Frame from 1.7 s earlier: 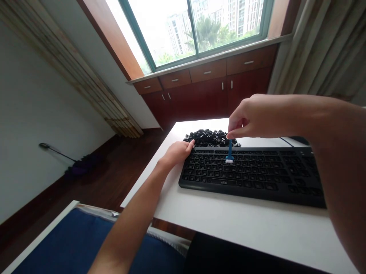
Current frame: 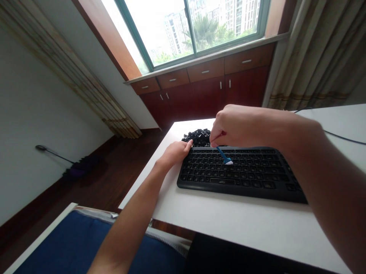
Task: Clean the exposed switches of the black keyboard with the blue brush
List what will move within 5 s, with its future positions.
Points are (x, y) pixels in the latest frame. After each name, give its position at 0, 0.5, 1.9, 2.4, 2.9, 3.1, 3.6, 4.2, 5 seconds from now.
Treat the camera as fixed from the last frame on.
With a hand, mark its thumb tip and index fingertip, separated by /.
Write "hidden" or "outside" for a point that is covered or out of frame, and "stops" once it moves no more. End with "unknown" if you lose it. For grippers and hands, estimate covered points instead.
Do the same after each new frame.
small blue brush with white bristles: (222, 155) (221, 156) hidden (231, 147) (230, 152) (228, 152) (228, 151) (228, 149) hidden
right hand: (217, 141)/(220, 146) (211, 147)/(221, 150) unknown

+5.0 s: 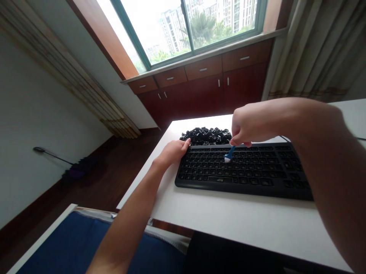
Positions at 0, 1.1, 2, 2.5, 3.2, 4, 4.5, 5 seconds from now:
small blue brush with white bristles: hidden (228, 151) (230, 150) (217, 134) (226, 144) (218, 142) (217, 147) (215, 154)

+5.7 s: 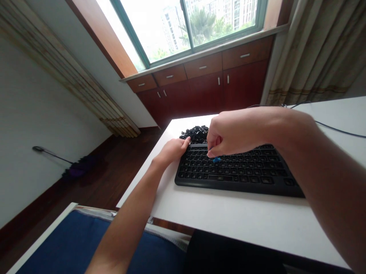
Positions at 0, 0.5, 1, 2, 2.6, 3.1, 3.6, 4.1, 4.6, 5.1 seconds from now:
small blue brush with white bristles: (217, 158) (221, 160) (222, 147) (214, 145) (206, 149) (199, 152) (229, 149) (201, 160) (227, 153) (225, 152)
right hand: (211, 154)/(219, 152) (217, 156)/(231, 157) (218, 142)/(230, 139) (212, 137)/(223, 137) unknown

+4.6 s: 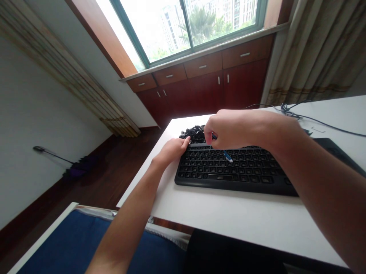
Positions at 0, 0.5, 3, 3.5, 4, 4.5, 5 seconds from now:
small blue brush with white bristles: (225, 153) (224, 152) (227, 153) (230, 160) (229, 158) (229, 156) (232, 157)
right hand: (215, 143)/(213, 144) (212, 141)/(210, 143) (228, 147)/(242, 145) (228, 156)/(234, 146) unknown

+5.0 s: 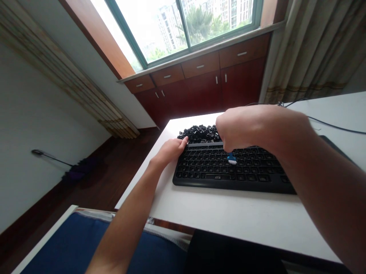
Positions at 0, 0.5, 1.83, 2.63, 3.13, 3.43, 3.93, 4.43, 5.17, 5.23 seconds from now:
small blue brush with white bristles: (230, 155) (220, 152) (227, 151) (231, 154) (233, 152) (239, 148) (243, 160) (252, 152) (250, 149) (252, 148)
right hand: (228, 149)/(229, 147) (213, 149)/(219, 140) (217, 149)/(225, 140) (223, 154)/(234, 142) (224, 151)/(237, 137) (233, 149)/(244, 138) (233, 157)/(245, 148) (240, 142)/(250, 133) (239, 145)/(255, 144) (244, 144)/(254, 143)

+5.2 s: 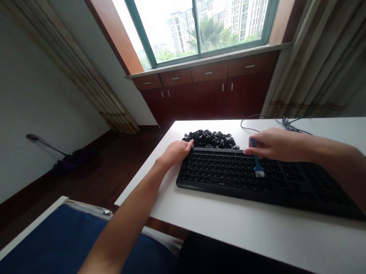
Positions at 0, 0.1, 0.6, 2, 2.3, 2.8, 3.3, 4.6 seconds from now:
small blue brush with white bristles: (256, 159) (259, 158) (278, 159) (274, 168) (271, 167) (280, 180) (273, 170) (256, 168)
right hand: (246, 155)/(261, 155) (252, 154)/(260, 154) (281, 146)/(276, 152) (278, 149)/(275, 161) (273, 151)/(273, 162) (268, 156)/(273, 167) (272, 152)/(272, 165) (267, 157)/(260, 163)

